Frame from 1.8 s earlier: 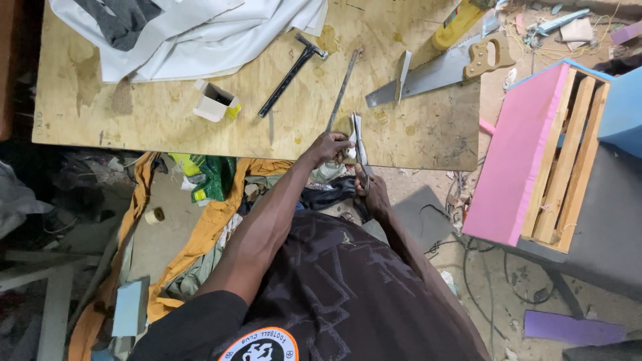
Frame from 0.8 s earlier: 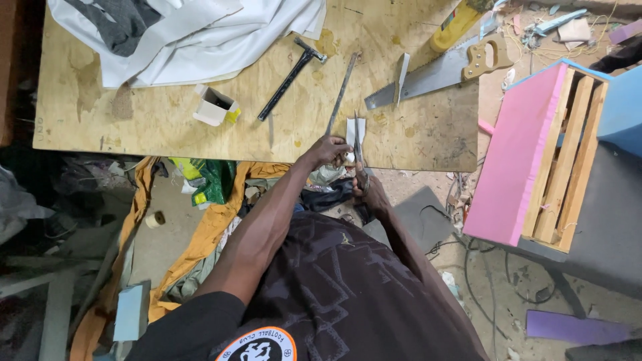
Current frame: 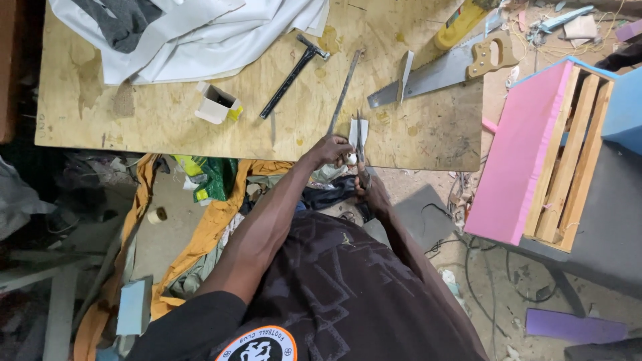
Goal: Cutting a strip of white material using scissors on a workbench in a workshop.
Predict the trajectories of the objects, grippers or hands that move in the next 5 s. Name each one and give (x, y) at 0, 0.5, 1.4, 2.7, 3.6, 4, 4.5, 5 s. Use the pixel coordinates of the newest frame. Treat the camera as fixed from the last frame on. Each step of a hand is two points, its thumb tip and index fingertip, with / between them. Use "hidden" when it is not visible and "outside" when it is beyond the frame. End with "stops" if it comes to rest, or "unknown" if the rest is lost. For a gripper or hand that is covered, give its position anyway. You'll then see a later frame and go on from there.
short white strip: (355, 136) (357, 139) (352, 149) (352, 147) (351, 147) (350, 149) stops
left hand: (355, 151)/(350, 154) (357, 148)/(351, 153) (353, 135)/(348, 135) (352, 134)/(353, 135) (350, 133)/(350, 134) stops
right hand: (358, 164)/(353, 186) (350, 177)/(347, 184) (355, 164)/(356, 184) (356, 159)/(360, 179) (353, 160)/(359, 180) (351, 161)/(353, 179) (354, 160)/(353, 180) (357, 161)/(361, 179)

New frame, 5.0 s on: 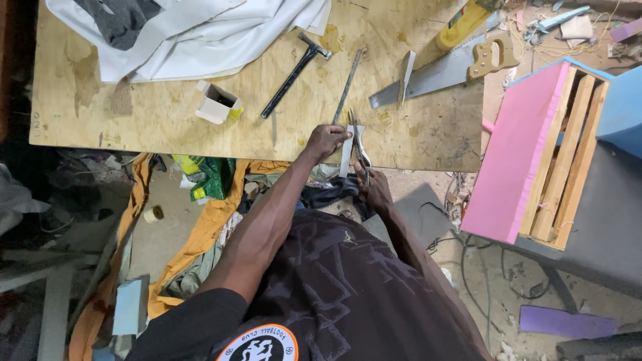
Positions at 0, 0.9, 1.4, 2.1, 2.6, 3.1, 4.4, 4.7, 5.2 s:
metal scissors with black handles: (358, 150) (357, 150) (356, 149) (356, 149) (358, 148) (360, 147) (350, 146) (348, 141) (349, 146)
short white strip: (347, 151) (345, 152) (345, 151) (344, 154) (345, 157) (346, 158) (346, 165) stops
left hand: (350, 135)/(347, 132) (351, 138)/(349, 134) (350, 138)/(349, 136) (350, 139)/(351, 137) (351, 140)/(351, 139) (352, 143)/(351, 142) (355, 147)/(350, 147) stops
right hand: (357, 161)/(362, 180) (347, 165)/(351, 185) (351, 164)/(356, 182) (350, 161)/(355, 182) (354, 170)/(357, 179) (353, 164)/(359, 185) (347, 165)/(349, 172) (343, 157)/(342, 173) (346, 166)/(351, 173)

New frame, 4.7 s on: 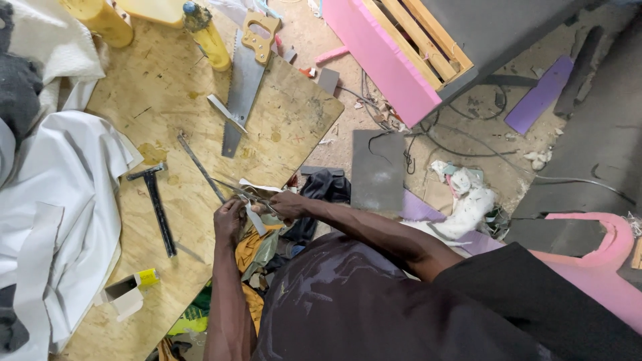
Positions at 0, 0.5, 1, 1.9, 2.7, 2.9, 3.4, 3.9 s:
metal scissors with black handles: (249, 195) (254, 196) (268, 181) (259, 197) (251, 194) (254, 193) (251, 189) (243, 156)
right hand: (258, 209)/(274, 215) (269, 208)/(278, 208) (270, 194)/(281, 212) (276, 202)/(280, 210) (265, 206)/(278, 213) (259, 209)/(274, 216) (263, 204)/(273, 212) (256, 182)/(259, 166)

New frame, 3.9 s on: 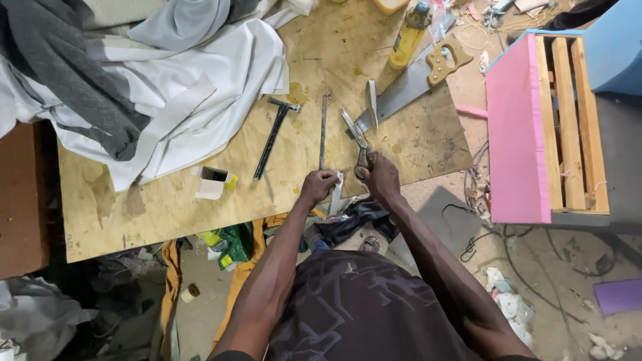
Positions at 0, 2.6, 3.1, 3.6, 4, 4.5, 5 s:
short white strip: (336, 194) (337, 187) (342, 187) (337, 183) (335, 186) (336, 180) (362, 130)
short white strip: (365, 165) (365, 165) (365, 165) (365, 165) (365, 165) (365, 165) (370, 136)
left hand: (341, 180)/(340, 184) (341, 174)/(339, 179) (345, 172)/(342, 176) (341, 171)/(338, 175) (340, 171)/(340, 172) (337, 170)/(338, 170) (363, 116)/(361, 124)

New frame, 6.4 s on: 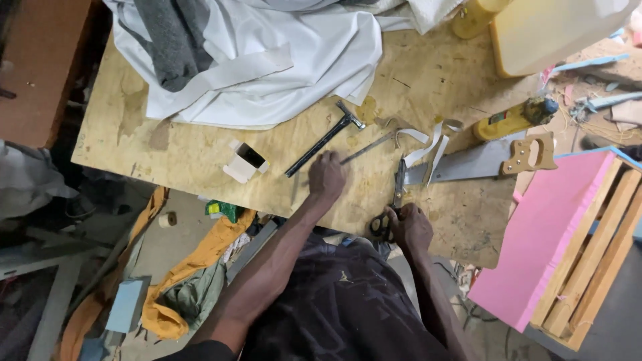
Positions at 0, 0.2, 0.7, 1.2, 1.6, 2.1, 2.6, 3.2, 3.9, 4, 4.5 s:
metal scissors with black handles: (395, 201) (392, 203) (435, 160) (440, 181) (446, 200) (416, 195) (406, 185) (424, 198) (388, 189) (393, 202) (393, 202)
black-handled hammer: (321, 144) (331, 132) (336, 143) (345, 150) (413, 96) (406, 106) stops
thin metal hacksaw blade: (365, 149) (361, 146) (364, 144) (365, 133) (411, 80) (413, 95) stops
small open cardboard box: (246, 162) (246, 162) (246, 162) (246, 162) (246, 162) (246, 162) (326, 111) (386, 84) stops
long wide white strip: (221, 77) (221, 77) (221, 77) (221, 77) (221, 77) (221, 77) (221, 77) (221, 77) (296, 130) (314, 143) (335, 168)
left hand: (342, 167)/(336, 159) (332, 157)/(318, 139) (335, 165)/(322, 152) (351, 162)/(342, 158) (419, 109)/(402, 100) (289, 183)/(260, 185) (347, 128)/(314, 107) (328, 90)/(330, 83) (291, 110)/(286, 107) (304, 112)/(301, 110) (303, 113)/(295, 112)
right hand: (384, 209)/(403, 215) (382, 207)/(398, 214) (433, 165)/(442, 160) (437, 190)/(438, 186) (443, 206)/(442, 202) (411, 199)/(413, 201) (398, 191)/(404, 189) (419, 206)/(425, 208) (387, 191)/(395, 177) (363, 189)/(374, 160) (354, 208)/(353, 211)

